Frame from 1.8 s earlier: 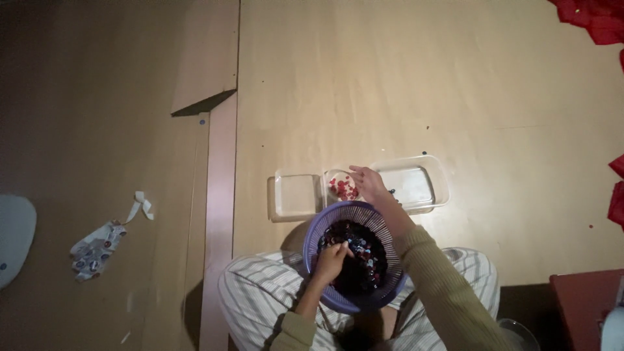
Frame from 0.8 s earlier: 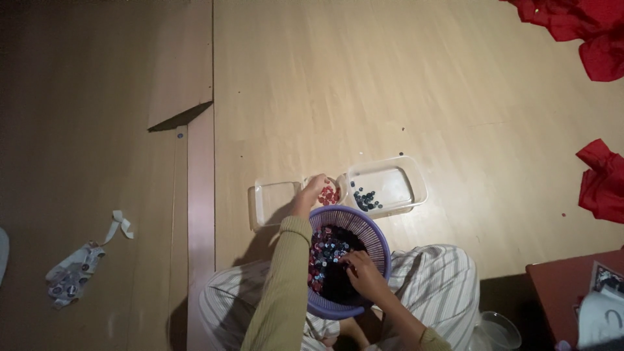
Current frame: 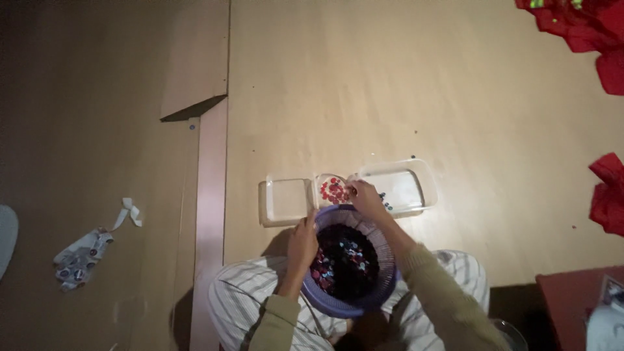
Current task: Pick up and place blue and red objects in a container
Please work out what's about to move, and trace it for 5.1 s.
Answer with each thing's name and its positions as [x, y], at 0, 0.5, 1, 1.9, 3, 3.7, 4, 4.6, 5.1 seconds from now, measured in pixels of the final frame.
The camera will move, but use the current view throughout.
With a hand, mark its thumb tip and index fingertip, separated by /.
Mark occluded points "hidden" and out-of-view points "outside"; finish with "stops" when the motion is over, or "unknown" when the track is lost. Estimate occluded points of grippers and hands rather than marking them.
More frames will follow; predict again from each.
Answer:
purple plastic basket of buttons: [347, 260] [356, 270] [358, 271] [348, 260] stops
left hand: [314, 230]/[316, 209] [322, 235]/[324, 221] [322, 236]/[325, 220] [335, 250]/[335, 245] [330, 241]/[332, 238] [325, 235]/[328, 244] [326, 236]/[328, 244] [334, 243]/[330, 246] [337, 244]/[332, 240]
right hand: [347, 190]/[346, 191] [346, 199]/[345, 191] [342, 187]/[343, 189] [355, 244]/[352, 239] [343, 241]/[343, 237] [351, 235]/[353, 246] [337, 260]/[342, 254] [348, 249]/[352, 253] [351, 247]/[350, 248]

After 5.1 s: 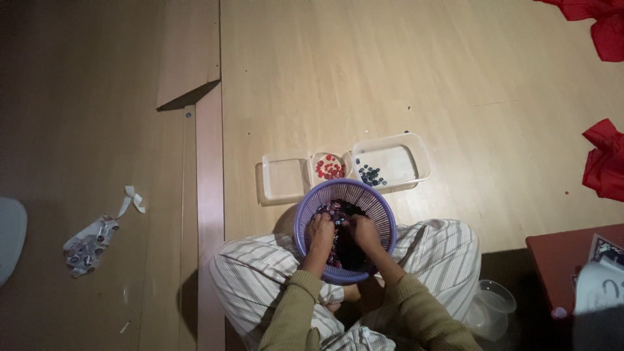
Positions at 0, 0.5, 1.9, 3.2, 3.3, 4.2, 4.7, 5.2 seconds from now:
left hand: [336, 222]/[330, 218] [341, 219]/[336, 219] [333, 220]/[329, 219] [333, 223]/[327, 231] [330, 215]/[326, 226] [326, 216]/[328, 225] [328, 239]/[323, 237] [327, 226]/[324, 231]
right hand: [348, 222]/[347, 223] [367, 214]/[361, 212] [349, 217]/[343, 214] [342, 228]/[345, 228] [344, 224]/[344, 223] [339, 229]/[338, 232] [338, 234]/[340, 232] [339, 238]/[343, 234]

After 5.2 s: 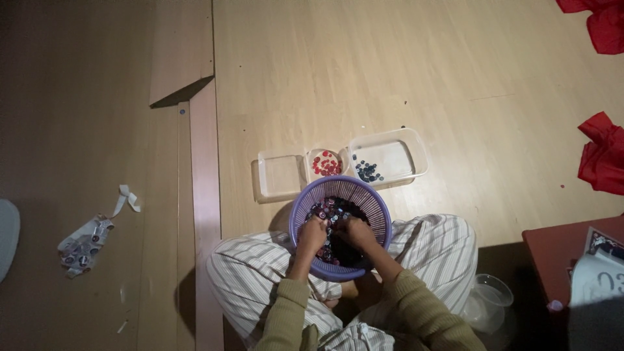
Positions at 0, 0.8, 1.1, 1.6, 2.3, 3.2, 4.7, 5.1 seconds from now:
left hand: [325, 221]/[321, 227] [322, 211]/[322, 218] [321, 214]/[328, 216] [324, 230]/[321, 232] [322, 217]/[330, 219] [331, 217]/[328, 218] [330, 212]/[326, 221] [331, 241]/[324, 239]
right hand: [337, 233]/[341, 229] [341, 214]/[342, 215] [346, 211]/[346, 216] [344, 223]/[345, 219] [340, 215]/[339, 216] [333, 221]/[335, 220] [338, 210]/[340, 214] [341, 210]/[341, 212]

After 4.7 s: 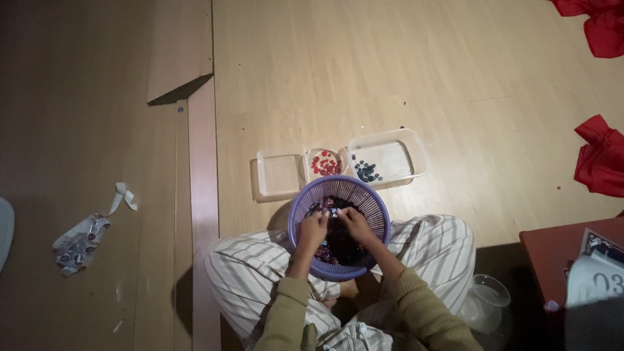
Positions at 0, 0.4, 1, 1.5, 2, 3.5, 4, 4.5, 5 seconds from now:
left hand: [329, 212]/[325, 221] [330, 240]/[323, 239] [334, 218]/[330, 218] [334, 217]/[331, 217] [333, 220]/[333, 220] [359, 173]/[356, 178] [360, 162]/[354, 162] [355, 160]/[356, 164] [334, 254]/[320, 223]
right hand: [337, 210]/[339, 214] [340, 210]/[339, 212] [344, 211]/[338, 211] [341, 212]/[340, 215] [341, 214]/[338, 216] [366, 205]/[371, 192] [360, 207]/[370, 193] [363, 208]/[372, 191] [350, 235]/[343, 222]

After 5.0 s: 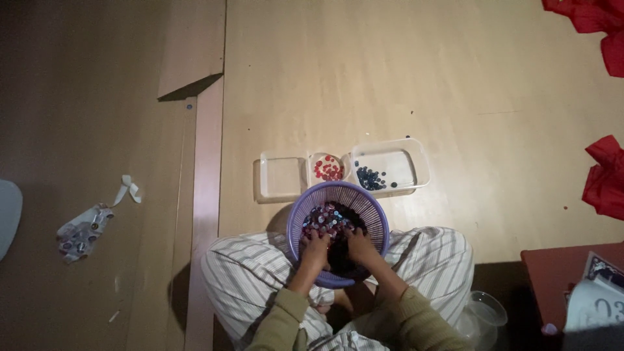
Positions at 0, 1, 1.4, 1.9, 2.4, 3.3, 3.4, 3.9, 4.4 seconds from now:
left hand: [335, 263]/[323, 231] [336, 230]/[337, 217] [336, 234]/[337, 230] [339, 236]/[336, 238] [332, 225]/[330, 224] [327, 221]/[331, 224] [331, 223]/[333, 225] [333, 236]/[331, 237] [330, 227]/[327, 228]
right hand: [352, 244]/[346, 231] [352, 230]/[350, 222] [346, 229]/[342, 225] [354, 225]/[358, 221] [341, 238]/[344, 232] [350, 221]/[346, 225] [356, 218]/[351, 223] [341, 231]/[344, 228] [337, 238]/[342, 235]

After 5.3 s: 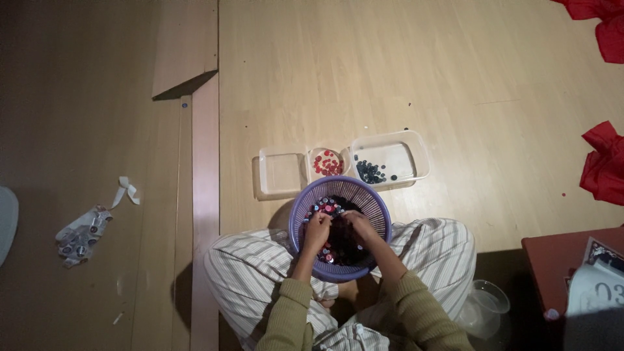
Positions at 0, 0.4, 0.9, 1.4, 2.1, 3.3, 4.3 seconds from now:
left hand: [328, 217]/[330, 219] [329, 214]/[328, 220] [327, 217]/[328, 220] [335, 231]/[332, 226] [329, 217]/[330, 220] [338, 235]/[337, 237] [332, 162]/[330, 166]
right hand: [342, 214]/[339, 214] [349, 210]/[352, 207] [351, 209]/[348, 209] [349, 211]/[349, 214] [336, 226]/[342, 224] [337, 165]/[337, 174] [353, 214]/[353, 217]

